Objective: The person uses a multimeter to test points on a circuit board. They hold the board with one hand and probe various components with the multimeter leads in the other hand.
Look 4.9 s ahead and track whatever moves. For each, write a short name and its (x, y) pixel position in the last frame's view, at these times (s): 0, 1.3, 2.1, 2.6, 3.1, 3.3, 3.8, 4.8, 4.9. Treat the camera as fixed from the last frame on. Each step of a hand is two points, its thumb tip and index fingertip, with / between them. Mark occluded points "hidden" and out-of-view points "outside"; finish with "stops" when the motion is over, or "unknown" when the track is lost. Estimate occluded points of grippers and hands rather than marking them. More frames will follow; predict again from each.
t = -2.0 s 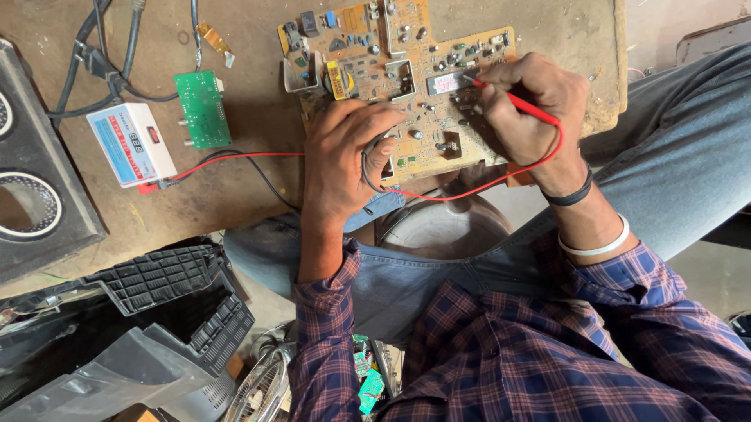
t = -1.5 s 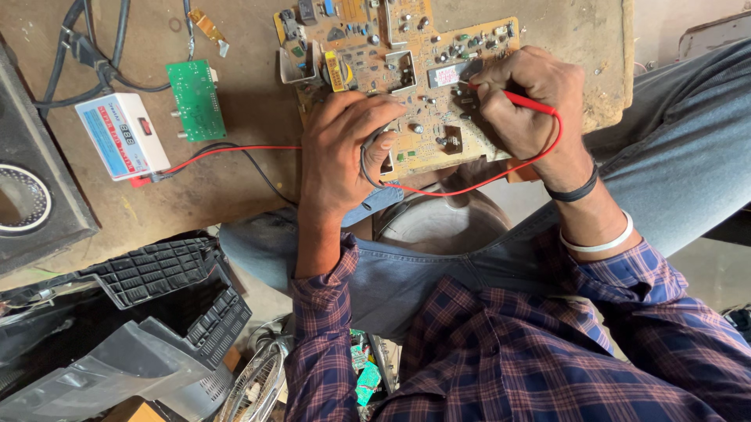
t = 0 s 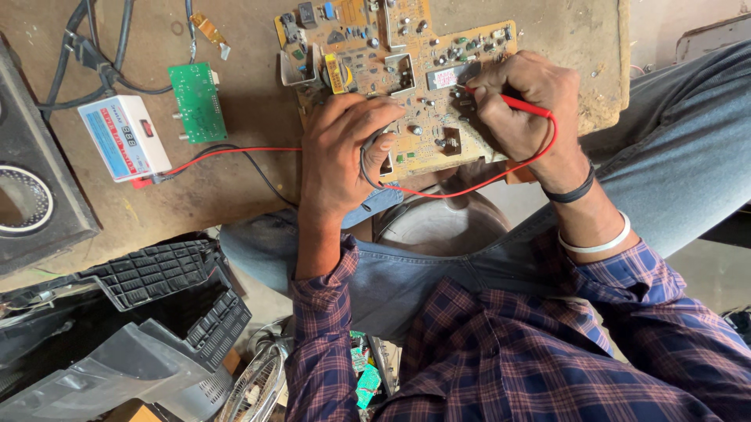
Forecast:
red test probe: (513, 102) (508, 100) (506, 104) (509, 101) (505, 104) (505, 102) (504, 107) (490, 109) (498, 106)
left hand: (401, 137)/(399, 107) (400, 135)/(398, 108) (401, 135)/(399, 108) (401, 137)/(399, 108) (400, 137)/(398, 108) (400, 136)/(398, 106) (400, 135)/(398, 107) (390, 128)/(394, 108) (390, 127)/(397, 107)
right hand: (491, 90)/(488, 92) (483, 86)/(485, 89) (478, 93)/(482, 93) (487, 84)/(485, 89) (481, 90)/(479, 90) (479, 88)/(485, 93) (480, 93)/(480, 89) (465, 100)/(465, 85) (470, 94)/(470, 80)

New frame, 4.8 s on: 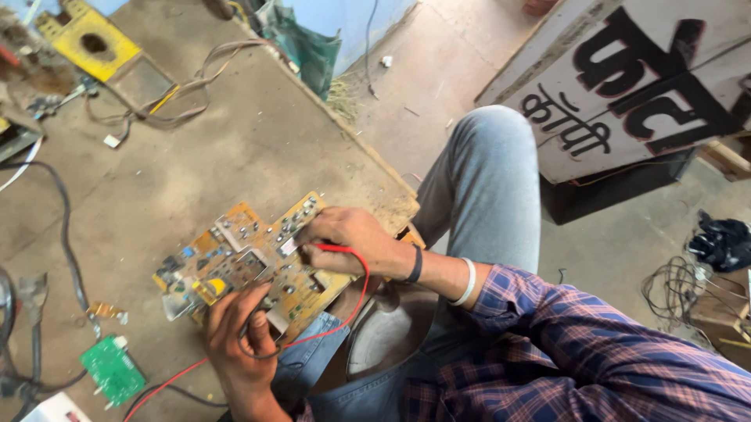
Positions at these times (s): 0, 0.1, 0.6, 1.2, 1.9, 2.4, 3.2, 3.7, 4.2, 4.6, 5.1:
red test probe: (331, 247) (332, 245) (348, 232) (343, 237) (339, 242) (339, 238) (336, 244) stops
right hand: (309, 253)/(305, 243) (308, 249)/(304, 241) (324, 231)/(326, 229) (318, 239)/(322, 236) (318, 243)/(330, 241) (317, 237)/(328, 235) (313, 243)/(330, 242) (313, 238)/(324, 239) (310, 246)/(324, 245) (312, 240)/(328, 239) (313, 239)/(324, 240)

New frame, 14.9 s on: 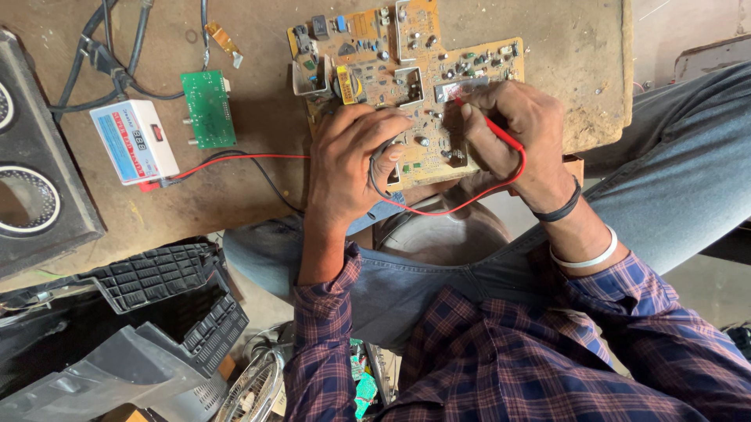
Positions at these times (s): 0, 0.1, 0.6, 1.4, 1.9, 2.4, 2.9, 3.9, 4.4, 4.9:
red test probe: (490, 124) (488, 125) (490, 125) (496, 119) (492, 121) (492, 121) (490, 122) (492, 106) (475, 137) (512, 108)
right hand: (467, 109)/(486, 116) (466, 113)/(483, 117) (469, 110)/(485, 117) (476, 101)/(487, 111) (469, 107)/(482, 116) (468, 106)/(480, 113) (470, 106)/(482, 110) (483, 103)/(484, 85) (456, 145)/(448, 95) (521, 96)/(484, 85)

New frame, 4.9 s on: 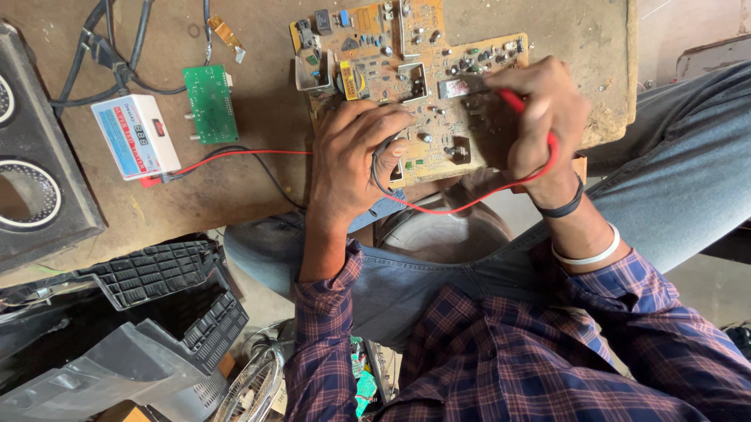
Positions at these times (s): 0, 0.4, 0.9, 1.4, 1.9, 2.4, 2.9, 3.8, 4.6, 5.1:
red test probe: (516, 104) (503, 106) (500, 112) (498, 113) (494, 120) (496, 117) (498, 114) (499, 112) (495, 116) (494, 119)
right hand: (525, 92)/(488, 81) (487, 93)/(494, 83) (480, 97)/(485, 98) (480, 98)/(484, 97) (477, 101)/(483, 104) (478, 97)/(482, 98) (478, 96)/(486, 99) (482, 95)/(485, 96) (473, 100)/(481, 103) (473, 101)/(482, 102)

